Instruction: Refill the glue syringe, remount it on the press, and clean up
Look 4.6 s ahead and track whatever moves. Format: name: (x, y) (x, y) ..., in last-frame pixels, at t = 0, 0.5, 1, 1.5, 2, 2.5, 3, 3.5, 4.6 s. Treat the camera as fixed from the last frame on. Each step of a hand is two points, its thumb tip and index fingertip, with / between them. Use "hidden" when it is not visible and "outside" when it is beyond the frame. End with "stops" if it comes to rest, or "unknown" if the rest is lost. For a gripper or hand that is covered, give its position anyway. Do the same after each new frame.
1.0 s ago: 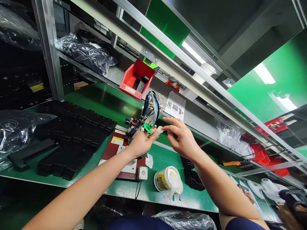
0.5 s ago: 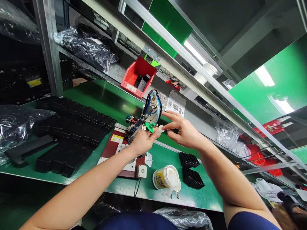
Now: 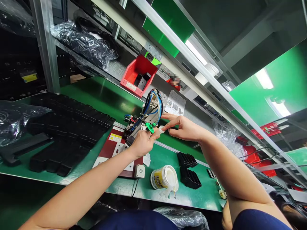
white wiping tissue: (147, 160) (147, 160) (147, 160) (147, 160) (147, 160) (147, 160) (147, 160) (148, 158) (154, 157)
left hand: (158, 135)/(160, 132) (158, 135)/(160, 132) (159, 135)/(161, 132) (159, 135)/(161, 130) (158, 135)/(160, 130) (159, 135)/(161, 130) (159, 135)/(161, 130) (155, 143)/(155, 131) (163, 158)/(159, 157)
right hand: (172, 132)/(160, 131) (171, 132)/(160, 133) (170, 131)/(160, 134) (172, 128)/(161, 131) (170, 132)/(159, 131) (169, 134)/(159, 132) (172, 139)/(165, 134) (149, 159)/(149, 157) (158, 164)/(158, 158)

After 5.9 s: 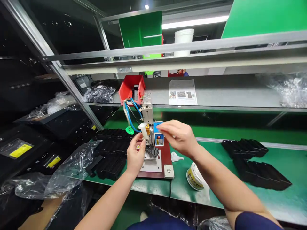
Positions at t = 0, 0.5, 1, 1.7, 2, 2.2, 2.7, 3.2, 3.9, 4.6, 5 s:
green syringe cap with air hose: (130, 130) (137, 126) (144, 121) (144, 124) hidden hidden hidden hidden hidden hidden hidden
left hand: (144, 141)/(141, 134) (144, 136)/(145, 132) (145, 128)/(149, 128) (147, 128)/(152, 126) (145, 129)/(151, 125) (149, 128)/(154, 127) (153, 128)/(159, 132) (152, 128)/(158, 132) (152, 128)/(157, 131) stops
right hand: (162, 130)/(155, 130) (122, 128)/(126, 130) (140, 117)/(144, 118) (140, 120)/(145, 120) (147, 124)/(149, 121) (145, 122)/(148, 121) (147, 120)/(151, 121) (140, 121)/(145, 122) (146, 122)/(150, 122) (145, 123)/(149, 121) (149, 125)/(153, 123)

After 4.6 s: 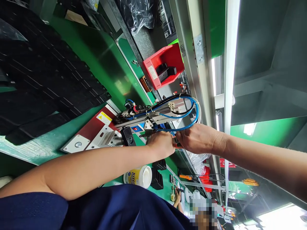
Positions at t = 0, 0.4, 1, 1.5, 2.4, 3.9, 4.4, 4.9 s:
white wiping tissue: (149, 166) (149, 166) (149, 166) (149, 166) (133, 151) (140, 181) (141, 189) (141, 191)
left hand: (173, 144)/(170, 146) (177, 148)/(170, 147) (171, 143)/(168, 145) (172, 155)/(168, 145) (110, 170)/(101, 165) (142, 180)/(145, 182) (146, 195)/(150, 195) (144, 188)/(144, 183)
right hand: (180, 139)/(183, 140) (177, 141)/(179, 140) (170, 148)/(181, 143) (208, 179)/(207, 168) (129, 151)/(130, 147) (136, 198)/(141, 180) (136, 191)/(147, 176) (135, 206)/(140, 189)

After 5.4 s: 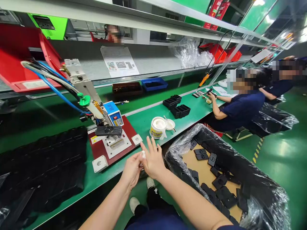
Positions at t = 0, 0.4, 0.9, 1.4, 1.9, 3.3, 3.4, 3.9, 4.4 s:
white wiping tissue: (143, 155) (137, 150) (140, 155) (133, 142) (97, 106) (98, 101) (97, 100) (97, 99) (119, 90)
left hand: (146, 153)/(148, 152) (137, 146)/(137, 145) (129, 149)/(130, 149) (120, 143)/(119, 141) (94, 114)/(89, 107) (98, 112)/(98, 115) (97, 111)/(98, 115) (98, 111)/(99, 113) (96, 111)/(95, 109)
right hand: (140, 158)/(141, 144) (147, 157)/(147, 145) (147, 146)/(148, 148) (133, 135)/(132, 137) (90, 98)/(81, 97) (64, 86)/(73, 95) (63, 87)/(72, 95) (64, 85)/(76, 89) (102, 74)/(106, 77)

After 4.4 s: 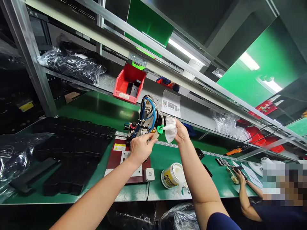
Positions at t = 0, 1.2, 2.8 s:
white wiping tissue: (170, 128) (143, 180) (155, 167)
left hand: (155, 139)/(153, 135) (157, 180)/(159, 179) (166, 158)/(169, 155)
right hand: (172, 117)/(172, 119) (154, 173)/(152, 163) (159, 170)/(169, 151)

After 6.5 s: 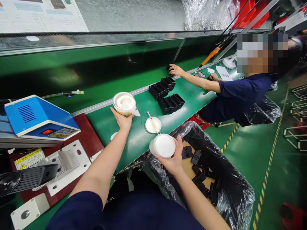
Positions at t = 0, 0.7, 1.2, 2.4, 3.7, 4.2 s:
white plastic jar: (162, 147) (138, 146) (136, 148) (136, 148) (130, 156) (130, 154)
small white jar lid: (165, 146) (139, 144) (137, 146) (143, 147) (143, 141) (143, 141)
glue tub with yellow label: (125, 105) (117, 95) stops
thin glue spatula: (153, 123) (153, 123) (153, 123) (153, 123) (152, 121) (156, 116)
left hand: (135, 114)/(112, 108) (142, 151)/(131, 138) (140, 153)/(129, 141) (138, 155)/(128, 141) (134, 162)/(121, 149) (134, 160)/(121, 148)
right hand: (157, 155)/(179, 136) (136, 159)/(147, 137) (138, 158)/(138, 158) (145, 146)/(147, 146) (153, 127)/(157, 123) (156, 123)/(159, 118)

